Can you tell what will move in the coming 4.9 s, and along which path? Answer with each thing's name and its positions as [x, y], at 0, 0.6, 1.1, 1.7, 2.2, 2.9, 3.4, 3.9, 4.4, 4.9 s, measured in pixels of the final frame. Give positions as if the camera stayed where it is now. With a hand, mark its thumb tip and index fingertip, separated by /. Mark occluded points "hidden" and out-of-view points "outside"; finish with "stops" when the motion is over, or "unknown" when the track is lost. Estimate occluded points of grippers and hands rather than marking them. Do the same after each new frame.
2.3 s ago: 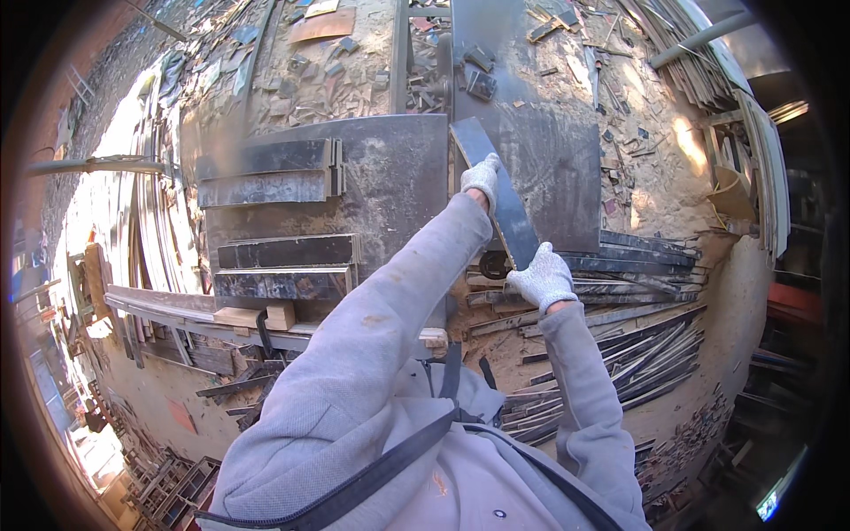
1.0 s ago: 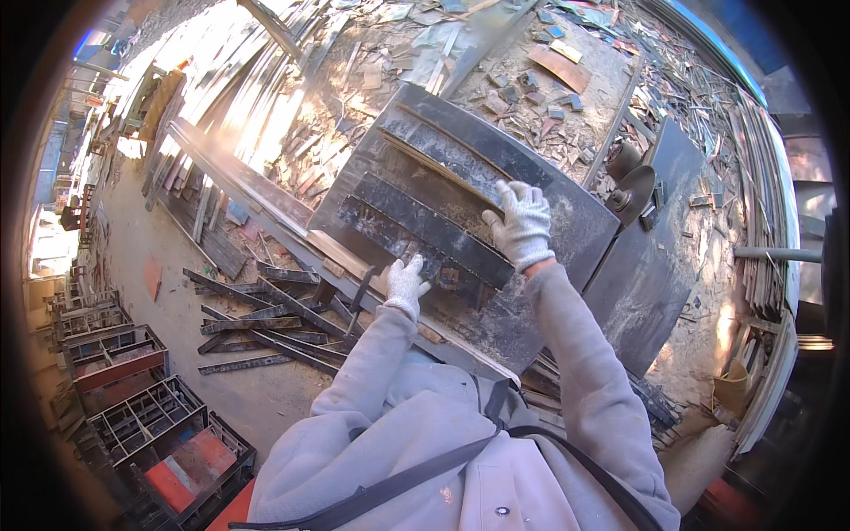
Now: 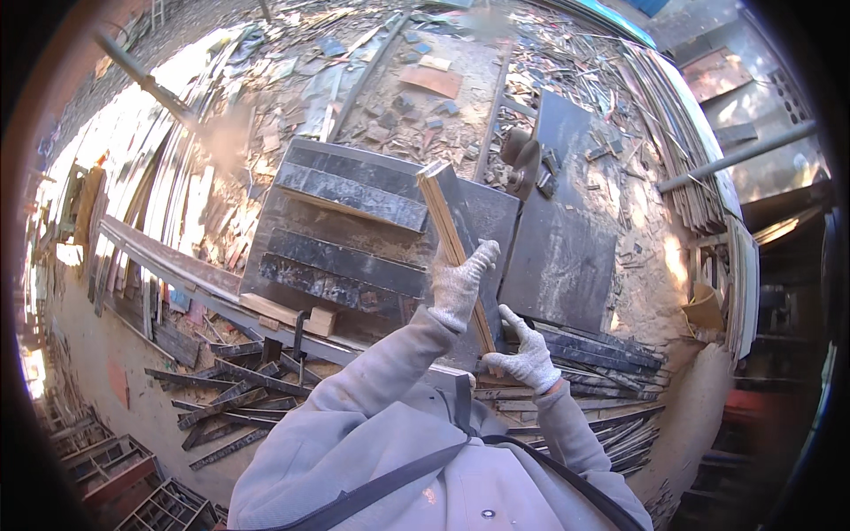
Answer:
dark mottled plywood strip bundle: [462, 259] [547, 308] [547, 304] [536, 294] [532, 269] [535, 258] [541, 283] [536, 274] [537, 266] [532, 281]
left hand: [492, 245]/[484, 242] [568, 335]/[567, 314] [563, 328]/[563, 308] [541, 278]/[539, 283] [527, 251]/[518, 262] [530, 232]/[521, 246] [528, 255]/[533, 266] [528, 243]/[524, 255] [527, 237]/[522, 247] [534, 269]/[520, 273]
right hand: [485, 359]/[503, 307] [517, 392]/[545, 352] [512, 391]/[549, 347] [519, 365]/[541, 351] [533, 327]/[553, 315] [529, 314]/[548, 302] [543, 344]/[542, 328] [535, 339]/[559, 324] [535, 331]/[558, 316] [535, 354]/[556, 331]

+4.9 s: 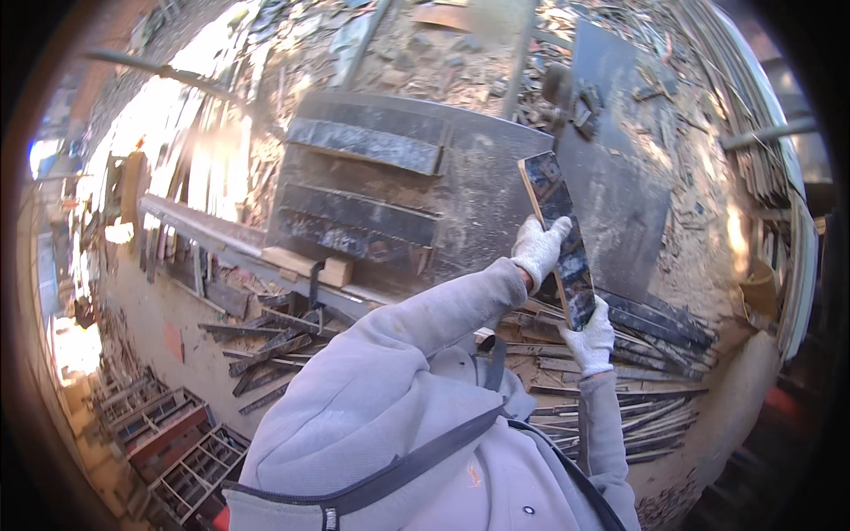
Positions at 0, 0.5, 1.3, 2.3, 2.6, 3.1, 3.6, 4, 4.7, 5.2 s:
dark mottled plywood strip bundle: [560, 236] [328, 238] [347, 237] stops
white-stained plywood strip bundle: [363, 142] [363, 142] [360, 137] [499, 235] [555, 270] [563, 264] [563, 236] [568, 226] [584, 241] [563, 249]
left hand: [565, 221]/[551, 225] [328, 236]/[324, 254] [332, 217]/[308, 229] [525, 224]/[513, 213] [586, 283]/[582, 267] [586, 244]/[586, 248] [565, 200]/[561, 212] [568, 194]/[562, 202] [556, 184]/[577, 213] [565, 208]/[563, 222]
right hand: [564, 320]/[590, 297] [396, 271]/[399, 239] [419, 162]/[417, 144] [503, 344]/[533, 292] [520, 364]/[556, 326] [533, 357]/[560, 342] [560, 313]/[586, 301] [567, 304]/[595, 290] [574, 326]/[563, 311] [552, 325]/[597, 300]

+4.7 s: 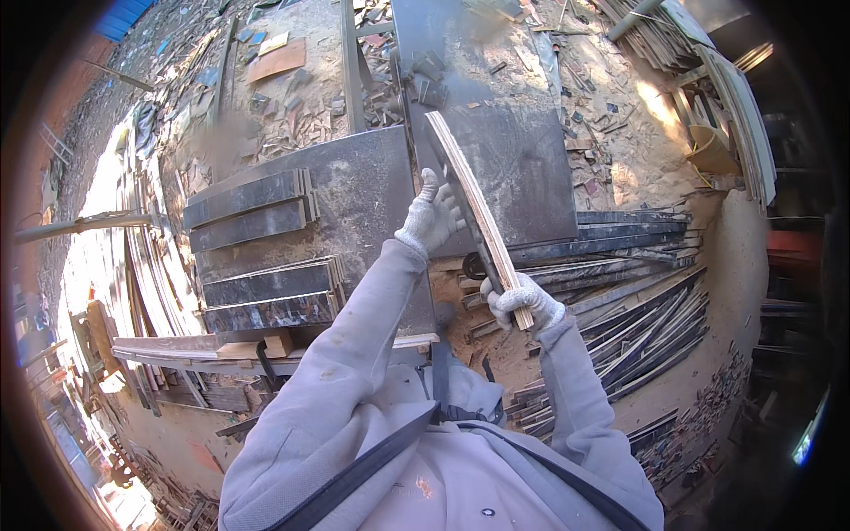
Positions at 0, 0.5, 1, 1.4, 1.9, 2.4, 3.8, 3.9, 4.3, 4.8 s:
white-stained plywood strip bundle: [478, 212] [471, 225] [469, 201] [468, 196] [488, 224] [381, 253] [249, 288] [259, 284] stops
left hand: [424, 171]/[464, 186] [456, 184]/[464, 198] [452, 166]/[457, 180] [452, 156]/[453, 171] [458, 188]/[478, 188] [357, 253]/[379, 235] [271, 306]/[267, 314] [268, 304]/[267, 310] [264, 322]/[259, 329] [254, 296]/[249, 298]
right hand: [500, 302]/[487, 290] [488, 306]/[525, 259] [500, 280]/[521, 244] [498, 275]/[521, 241] [488, 325]/[487, 298] [467, 331]/[488, 284] [304, 280]/[284, 255] [292, 252]/[282, 221] [304, 202]/[298, 187] [310, 250]/[313, 217]

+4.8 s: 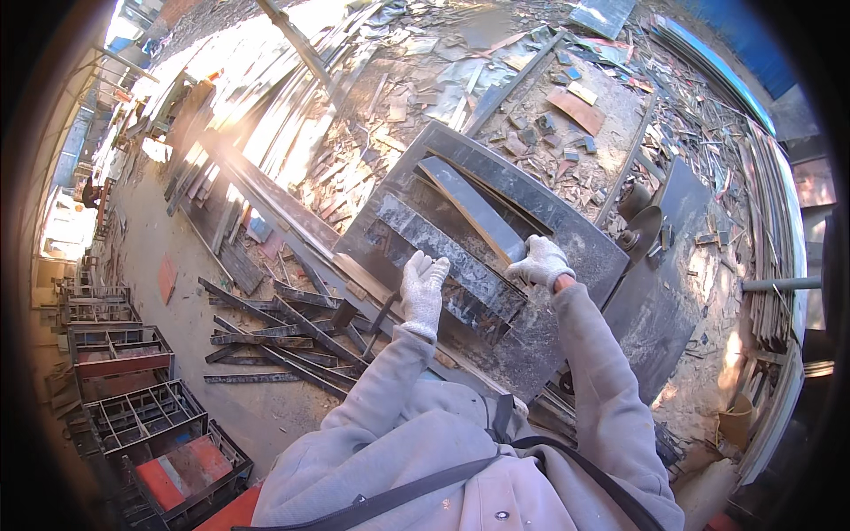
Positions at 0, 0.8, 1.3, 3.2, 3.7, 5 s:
dark plywood strip bundle: [473, 210] [616, 391] [623, 397] [608, 365] [612, 341] [628, 370]
left hand: [440, 261]/[421, 252] [636, 407]/[632, 397] [637, 411]/[637, 398] [614, 336]/[599, 340] [612, 311]/[601, 315] [632, 314]/[638, 343]
right hand: [510, 273]/[527, 252] [540, 450]/[577, 428] [545, 457]/[577, 437] [573, 426]/[593, 422] [589, 404]/[612, 399] [596, 432]/[586, 417]

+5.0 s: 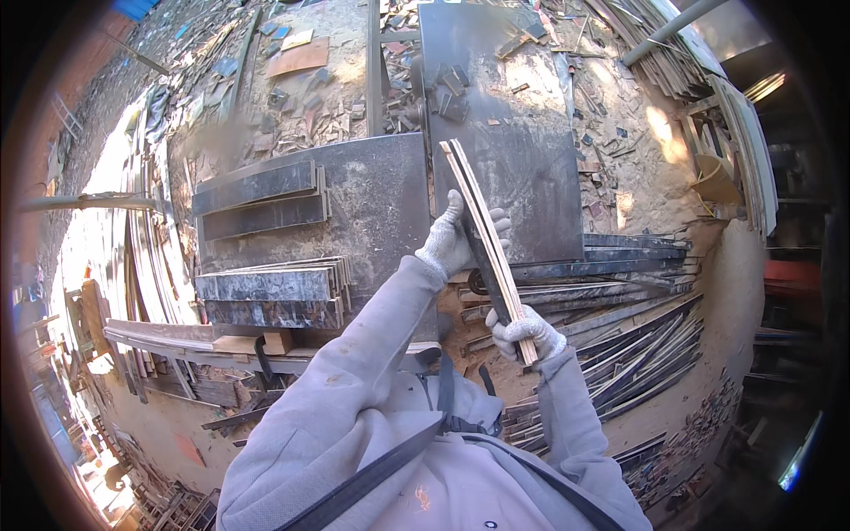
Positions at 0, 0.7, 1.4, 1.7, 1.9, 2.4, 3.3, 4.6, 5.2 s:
dark plywood strip bundle: [487, 248] [474, 232] [476, 222] [474, 216] [474, 213] [474, 208] [256, 317] [263, 312] [263, 312]
dark plywood strip bundle: [263, 216] [263, 216] [263, 216] [263, 216] [263, 216] [263, 216] [263, 216] [401, 264] [475, 270]
left hand: [452, 187]/[492, 205] [469, 189]/[477, 198] [471, 182]/[479, 188] [466, 174]/[478, 183] [464, 171]/[478, 181] [470, 161]/[479, 173] [261, 301]/[266, 315] [416, 243]/[409, 237] [500, 263]/[501, 260]
right hand: [508, 333]/[491, 322] [495, 311]/[519, 287] [499, 304]/[529, 274] [501, 297]/[528, 270] [500, 292]/[526, 267] [494, 290]/[521, 267] [302, 294]/[296, 260] [462, 371]/[486, 336] [476, 366]/[502, 337]

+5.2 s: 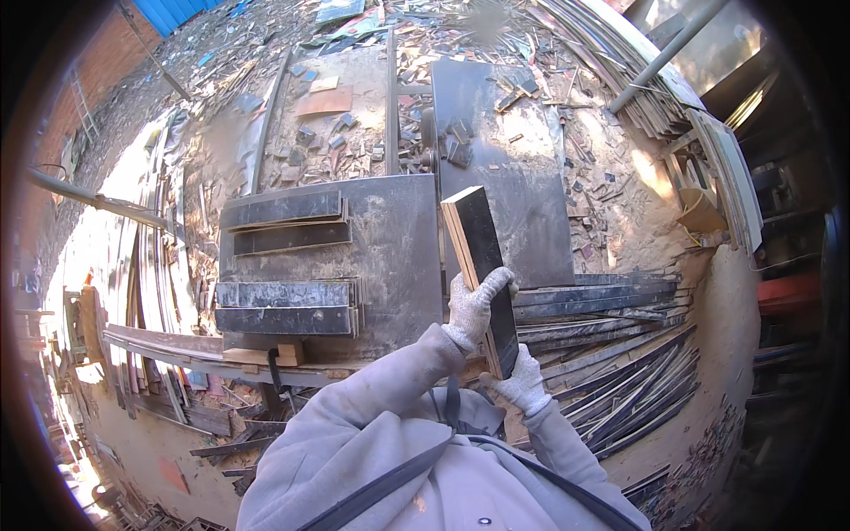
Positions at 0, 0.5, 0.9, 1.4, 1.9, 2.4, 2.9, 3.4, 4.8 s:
dark plywood strip bundle: [483, 281] [480, 264] [478, 253] [479, 247] [479, 254] [483, 267] [481, 251] [486, 248] [478, 273]
left hand: [504, 273]/[504, 273] [472, 237]/[469, 250] [470, 228]/[470, 241] [471, 221]/[466, 235] [461, 205]/[473, 221] [469, 230]/[476, 244] [469, 218]/[468, 229] [477, 214]/[477, 227] [476, 243]/[472, 255]
right hand: [482, 378]/[505, 352] [496, 339]/[520, 321] [502, 321]/[522, 301] [497, 315]/[522, 295] [486, 321]/[500, 309] [495, 340]/[526, 306] [505, 319]/[524, 296] [503, 316]/[527, 293] [502, 354]/[522, 330]

